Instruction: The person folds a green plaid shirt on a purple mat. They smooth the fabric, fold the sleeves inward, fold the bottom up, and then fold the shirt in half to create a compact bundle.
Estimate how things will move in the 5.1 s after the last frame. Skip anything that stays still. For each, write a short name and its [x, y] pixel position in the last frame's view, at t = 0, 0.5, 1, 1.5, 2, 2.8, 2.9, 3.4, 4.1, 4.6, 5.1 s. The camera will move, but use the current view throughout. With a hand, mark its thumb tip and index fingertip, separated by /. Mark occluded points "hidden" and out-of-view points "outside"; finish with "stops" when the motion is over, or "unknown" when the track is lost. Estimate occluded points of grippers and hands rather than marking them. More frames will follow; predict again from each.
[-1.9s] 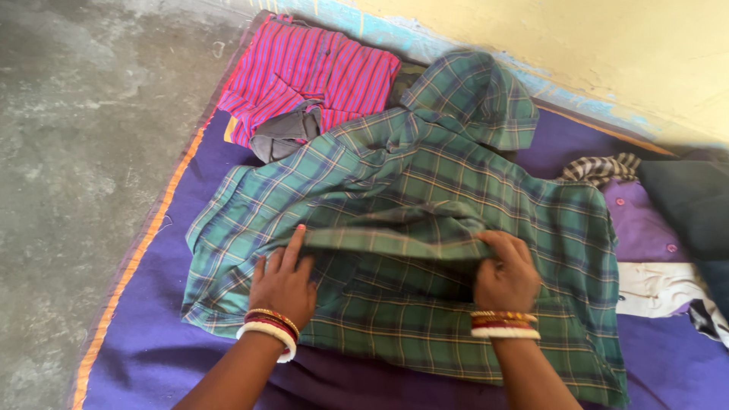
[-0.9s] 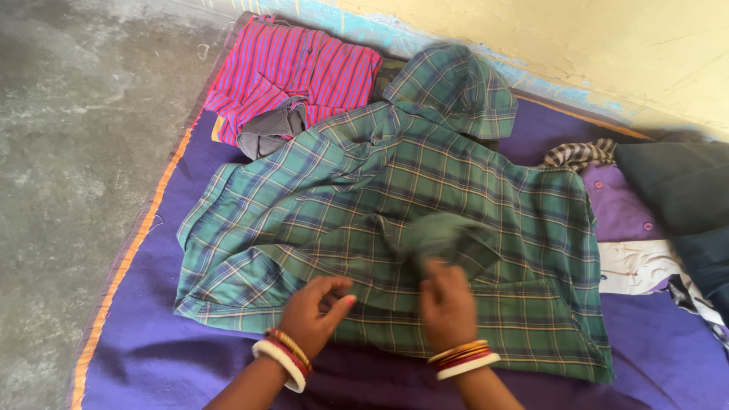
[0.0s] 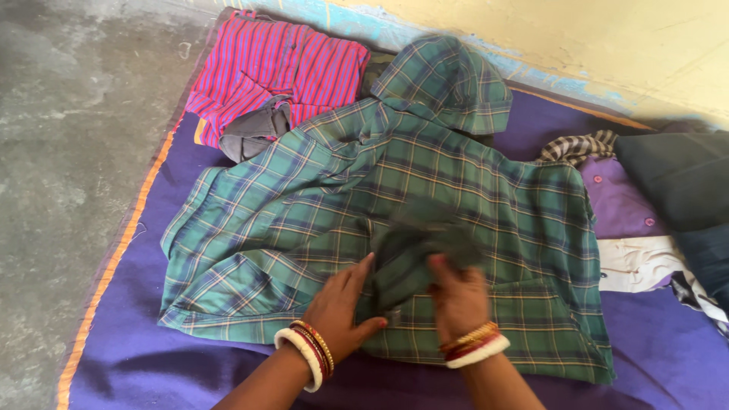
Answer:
left hand: [382, 322]/[368, 257] [307, 309]/[319, 263] [254, 285]/[271, 253] [244, 322]/[253, 302] [255, 293]/[250, 275] [219, 279]/[214, 270] [217, 282]/[211, 267] [316, 311]/[315, 303] [379, 360]/[385, 334] [390, 367]/[399, 334] [358, 301]/[367, 288]
right hand: [439, 261]/[443, 252] [494, 307]/[539, 285] [427, 323]/[414, 291] [435, 322]/[423, 310] [356, 257]/[355, 233] [354, 244]/[352, 223] [358, 245]/[358, 215] [410, 308]/[397, 304] [421, 297]/[423, 293] [421, 291]/[423, 283] [416, 315]/[412, 302]

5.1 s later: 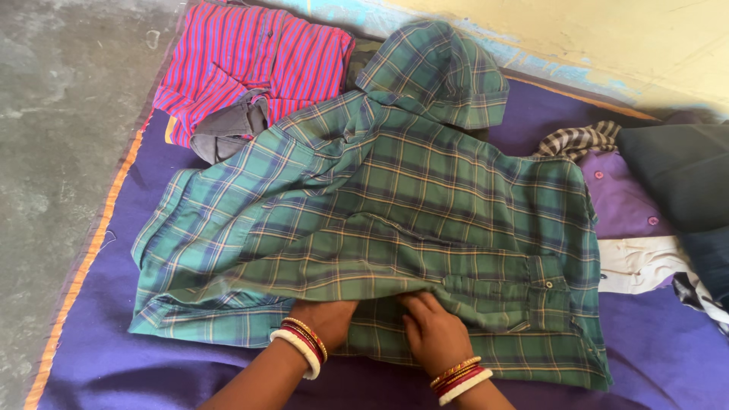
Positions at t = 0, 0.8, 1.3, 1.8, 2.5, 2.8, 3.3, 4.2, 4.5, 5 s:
left hand: [347, 302]/[357, 287] [361, 340]/[361, 315] [362, 341]/[348, 323] [360, 339]/[343, 330] [359, 339]/[340, 335] [360, 338]/[340, 334] [366, 362]/[360, 353] [335, 304]/[325, 250] [321, 298]/[310, 247] [346, 294]/[340, 245]
right hand: [408, 316]/[403, 301] [374, 336]/[386, 314] [460, 329]/[483, 311] [499, 322]/[506, 309] [514, 300]/[529, 293] [492, 325]/[522, 302] [556, 311]/[591, 317] [405, 279]/[424, 242] [484, 280]/[505, 248] [414, 287]/[432, 248]

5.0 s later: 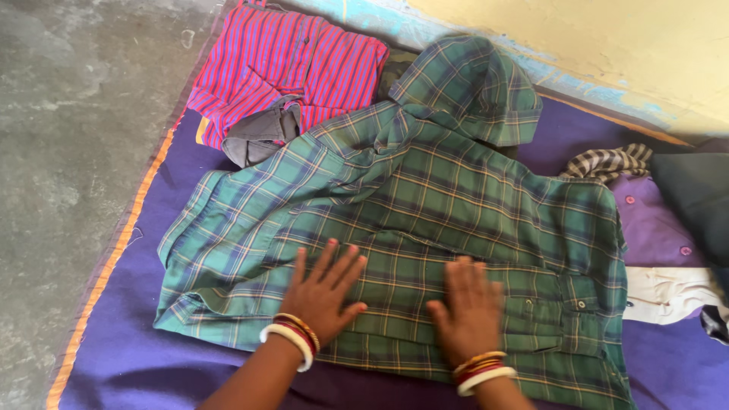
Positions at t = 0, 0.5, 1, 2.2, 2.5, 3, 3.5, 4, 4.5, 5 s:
green plaid shirt: [396, 253] [394, 260] [390, 252] [385, 285] [381, 285] [391, 288] [385, 288] stops
left hand: [366, 308]/[363, 258] [355, 319]/[357, 271] [332, 173]/[314, 127] [290, 263]/[286, 256] [290, 255]/[289, 249] [275, 281]/[273, 271] [314, 246]/[302, 235] [340, 272]/[344, 256] [335, 255]/[308, 217] [398, 307]/[404, 285]
right hand: [433, 304]/[454, 267] [468, 303]/[486, 270] [426, 188]/[438, 157] [421, 244]/[435, 228] [419, 235]/[452, 223] [419, 260]/[420, 264] [395, 259]/[401, 235] [425, 257]/[460, 218] [380, 321]/[365, 305] [470, 289]/[456, 264]

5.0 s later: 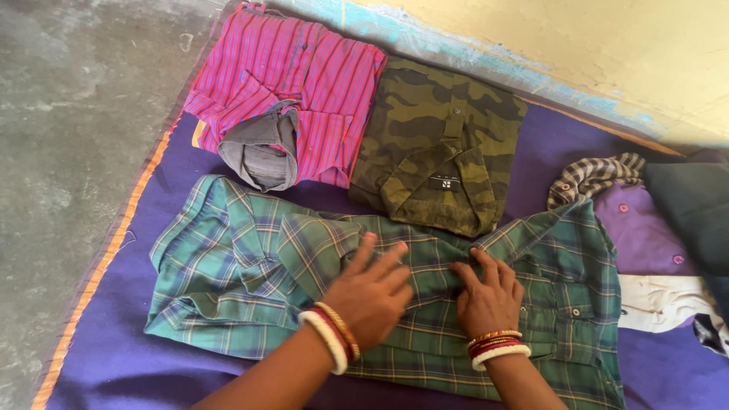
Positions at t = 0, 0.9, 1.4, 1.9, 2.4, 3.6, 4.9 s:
green plaid shirt: [385, 296] [387, 309] [387, 308] [384, 308] [386, 308] [385, 312] [393, 317]
left hand: [396, 311]/[402, 289] [448, 281]/[454, 259] [440, 286]/[450, 263] [425, 318]/[462, 290] [452, 308]/[457, 274] [454, 319]/[447, 264] [523, 287]/[522, 303]
right hand: [469, 292]/[455, 268] [560, 293]/[551, 269] [541, 242]/[533, 219] [603, 313]/[583, 303] [515, 288]/[511, 262] [549, 301]/[565, 265] [579, 355]/[576, 323]

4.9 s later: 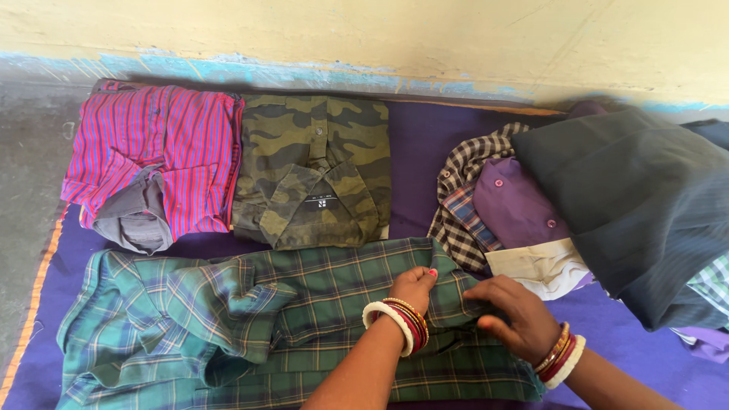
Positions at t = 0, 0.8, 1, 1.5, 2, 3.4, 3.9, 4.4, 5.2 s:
green plaid shirt: [302, 330] [295, 330] [295, 332] [301, 328] [299, 329] [284, 325] [282, 323] [307, 317] [307, 311]
left hand: [435, 270]/[439, 285] [432, 256]/[435, 260] [440, 239]/[446, 242] [440, 274]/[436, 265] [435, 292]/[434, 276] [184, 319]/[191, 300] [212, 335]/[203, 282] [217, 321]/[207, 280] [210, 310]/[215, 297]
right hand: [477, 326]/[469, 295] [512, 330]/[497, 320] [525, 308]/[523, 283] [481, 319]/[465, 295] [472, 293]/[460, 259] [287, 290]/[287, 278] [445, 225]/[455, 213] [349, 276]/[355, 253] [408, 233]/[418, 232]

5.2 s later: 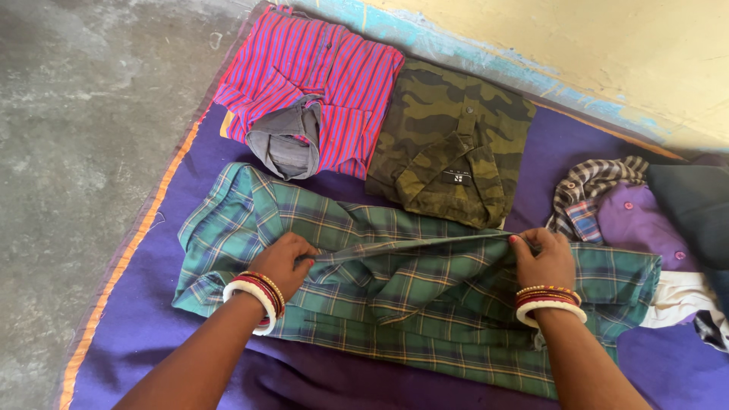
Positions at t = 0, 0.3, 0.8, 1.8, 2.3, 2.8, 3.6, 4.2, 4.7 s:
left hand: [311, 261]/[314, 251] [307, 247]/[308, 241] [320, 257]/[318, 234] [339, 257]/[339, 232] [385, 316]/[401, 298] [402, 357]/[396, 333] [326, 269]/[329, 231] [315, 238]/[314, 231] [314, 241]/[315, 234]
right hand: [513, 239]/[522, 240] [513, 226]/[521, 216] [402, 329]/[392, 291] [495, 297]/[503, 276] [546, 302]/[533, 276] [584, 329]/[570, 299] [422, 303]/[428, 277] [418, 307]/[407, 292] [399, 308]/[410, 273]

